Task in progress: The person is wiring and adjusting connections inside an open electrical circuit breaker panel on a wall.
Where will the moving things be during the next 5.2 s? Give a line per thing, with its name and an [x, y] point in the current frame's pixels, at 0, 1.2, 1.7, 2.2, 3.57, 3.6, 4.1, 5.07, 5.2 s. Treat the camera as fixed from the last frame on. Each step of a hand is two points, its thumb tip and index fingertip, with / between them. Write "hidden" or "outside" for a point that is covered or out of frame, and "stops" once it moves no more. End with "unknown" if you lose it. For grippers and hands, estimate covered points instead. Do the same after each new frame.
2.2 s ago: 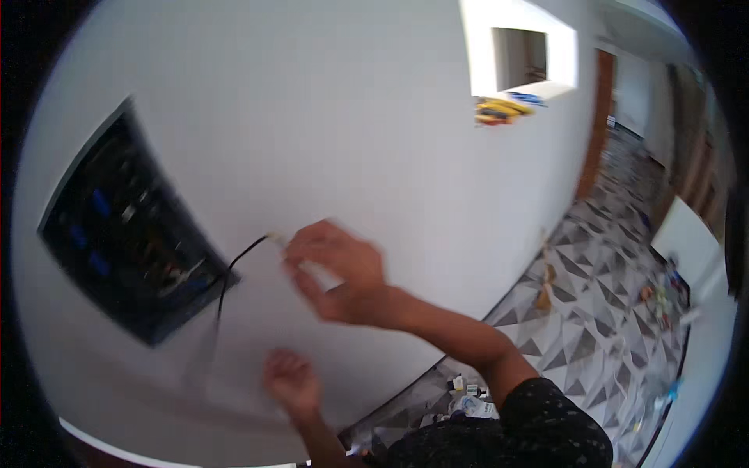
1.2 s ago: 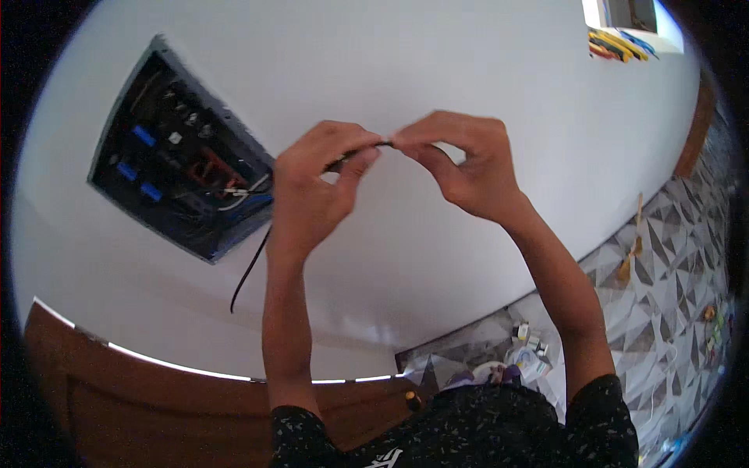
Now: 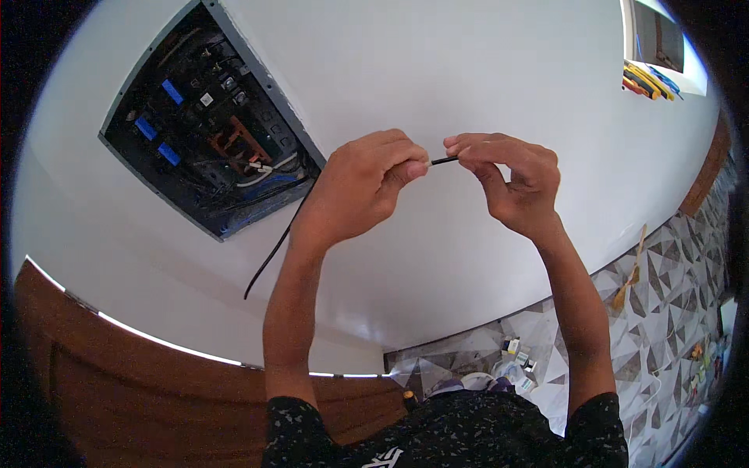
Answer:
black wire with beige tape tag: [437, 161] [338, 114] [289, 121] [290, 117] [344, 119] [341, 119] [351, 139] [377, 126] [386, 130]
left hand: [415, 159]/[416, 156] [329, 128]/[325, 96] [275, 135]/[278, 109] [280, 129]/[282, 106] [344, 114]/[346, 101] [351, 114]/[351, 101] [395, 110]/[378, 93] [396, 130]/[396, 118] [399, 140]/[403, 125]
right hand: [468, 155]/[461, 148] [344, 101]/[331, 111] [307, 129]/[304, 109] [311, 120]/[307, 113] [357, 99]/[362, 101] [365, 99]/[370, 101] [387, 106]/[382, 98] [390, 96]/[412, 102] [396, 104]/[409, 111]

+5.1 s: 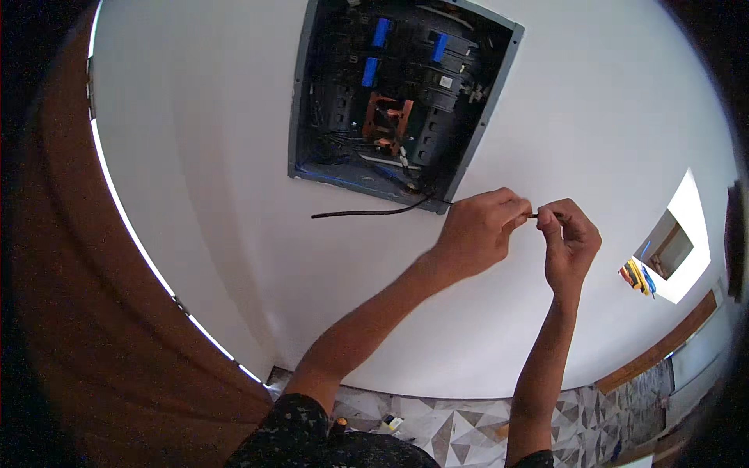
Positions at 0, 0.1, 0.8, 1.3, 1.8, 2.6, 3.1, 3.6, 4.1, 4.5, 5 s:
black wire with beige tape tag: [531, 215] [534, 222] [530, 222] [529, 217] [525, 223] [517, 231] [517, 239] [511, 255] [500, 239] hidden hidden
left hand: [520, 220]/[525, 213] [521, 228]/[525, 220] [519, 223]/[521, 215] [512, 218]/[519, 221] [474, 175]/[476, 156] [515, 233]/[516, 222] [521, 239]/[521, 233] [520, 257]/[514, 255] [506, 260]/[524, 215] [481, 368]/[487, 341] outside
right hand: [545, 205]/[545, 214] [542, 210]/[540, 218] [541, 221]/[539, 217] [575, 259]/[588, 237] outside outside outside outside outside outside outside

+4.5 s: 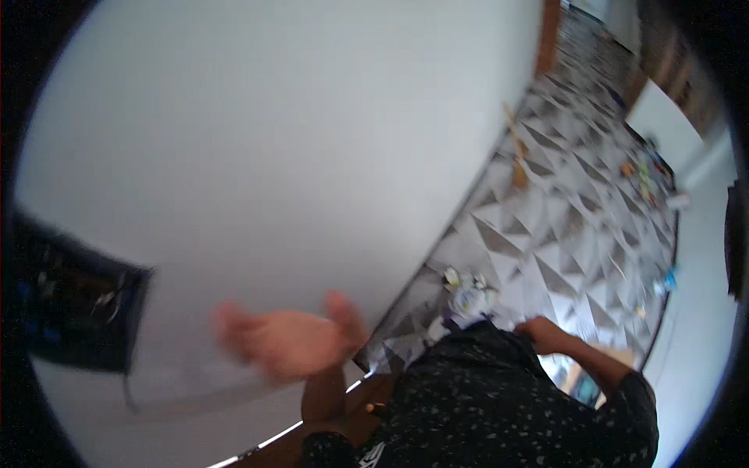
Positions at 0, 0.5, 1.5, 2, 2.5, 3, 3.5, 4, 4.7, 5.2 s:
black wire with beige tape tag: hidden hidden hidden hidden [75, 301] [145, 220] [189, 206] [186, 214] stops
red and black wire stripper pliers: hidden [504, 337] [550, 271] [450, 252] [448, 297] [480, 310] [249, 193] [235, 206] [245, 200] [249, 195]
left hand: [349, 283]/[300, 280] [500, 346]/[501, 337] [492, 317]/[494, 305] [438, 276]/[424, 260] [74, 339]/[61, 294] [147, 184]/[153, 177] [194, 187]/[194, 179] [193, 201]/[197, 196] [189, 200]/[191, 195] [190, 203]/[190, 192]
right hand: [520, 346]/[519, 339] [526, 348]/[518, 341] [547, 278]/[546, 286] [461, 287]/[427, 253] [453, 298]/[441, 291] [483, 308]/[459, 315] [253, 229]/[239, 214] [243, 245]/[227, 225] [245, 235]/[240, 212] [247, 229]/[247, 210]

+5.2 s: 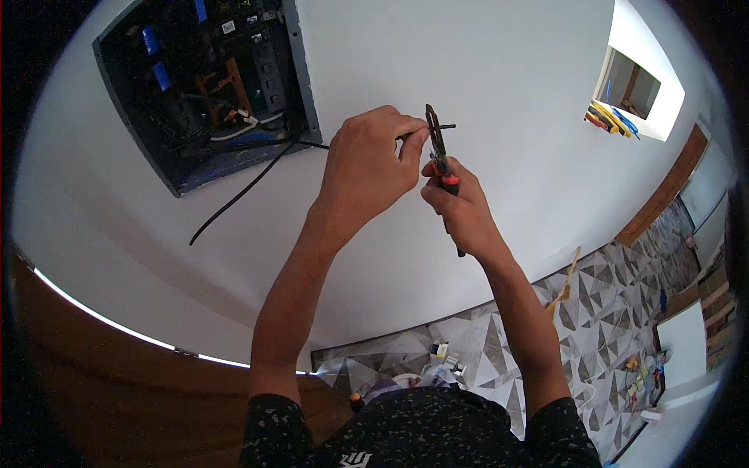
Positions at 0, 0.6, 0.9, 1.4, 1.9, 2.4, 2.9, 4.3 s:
black wire with beige tape tag: [403, 137] [426, 129] [423, 127] [429, 124] [437, 125] [438, 124] [436, 126] [398, 147]
red and black wire stripper pliers: [444, 171] [450, 168] [448, 165] [452, 161] [450, 163] [452, 164] [451, 163] [512, 156]
left hand: [416, 135]/[419, 128] [419, 161]/[425, 124] [429, 154]/[423, 124] [443, 154]/[432, 129] [423, 125]/[423, 135] [425, 124]/[425, 132] [426, 131]/[421, 135] [423, 139]/[416, 146]
right hand: [426, 191]/[426, 178] [432, 187]/[432, 173] [432, 188]/[433, 172] [439, 182]/[441, 167] [437, 188]/[434, 171] [436, 186]/[432, 170] [437, 184]/[439, 169] [485, 155]/[465, 165]

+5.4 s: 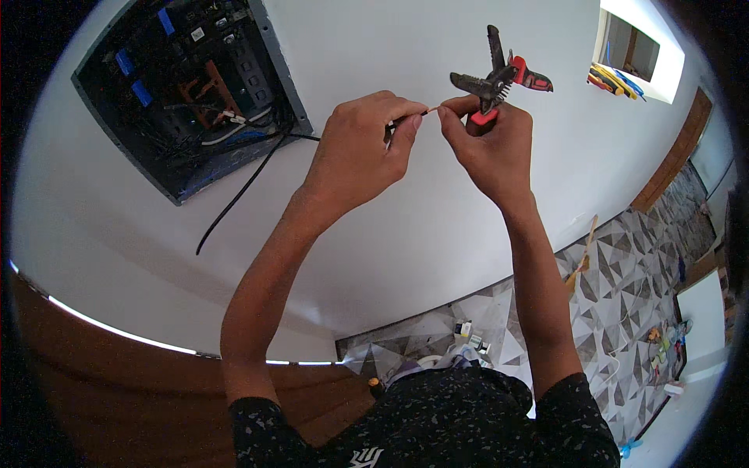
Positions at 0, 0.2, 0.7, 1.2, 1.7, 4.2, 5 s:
black wire with beige tape tag: [396, 122] [406, 125] [385, 132] [394, 138] [391, 135] [279, 106] [279, 106]
red and black wire stripper pliers: [497, 89] [484, 88] [487, 106] [495, 104] [495, 116] hidden [563, 343]
left hand: [416, 121]/[422, 114] [423, 121]/[430, 111] [416, 125]/[417, 116] [416, 131]/[420, 125] [418, 134]/[418, 127] [429, 283]/[430, 278] [488, 384]/[488, 385]
right hand: [445, 113]/[447, 115] [437, 108]/[445, 103] [447, 107]/[426, 115] [436, 116]/[434, 119] [443, 121]/[435, 122] [542, 332]/[530, 334] [567, 351]/[551, 330]

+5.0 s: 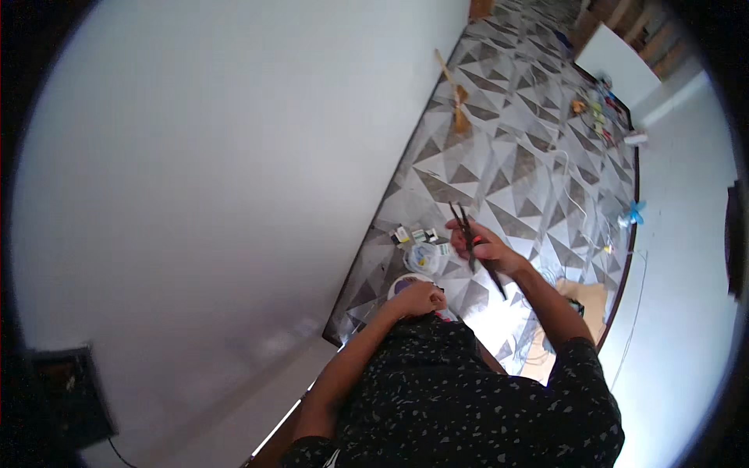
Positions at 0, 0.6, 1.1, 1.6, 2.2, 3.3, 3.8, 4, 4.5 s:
red and black wire stripper pliers: [470, 238] [476, 259] [483, 296] hidden hidden hidden hidden hidden hidden
left hand: [439, 306]/[441, 305] [444, 237]/[449, 247] [456, 307]/[454, 303] [441, 269]/[443, 260] [457, 242]/[457, 231] [92, 380]/[84, 395] [48, 343]/[45, 339] [47, 338]/[42, 329] [54, 329]/[49, 333]
right hand: [477, 251]/[448, 228] [477, 268]/[455, 227] [483, 301]/[487, 301] [472, 287]/[466, 283] [448, 230]/[438, 223] [116, 324]/[89, 326] unknown

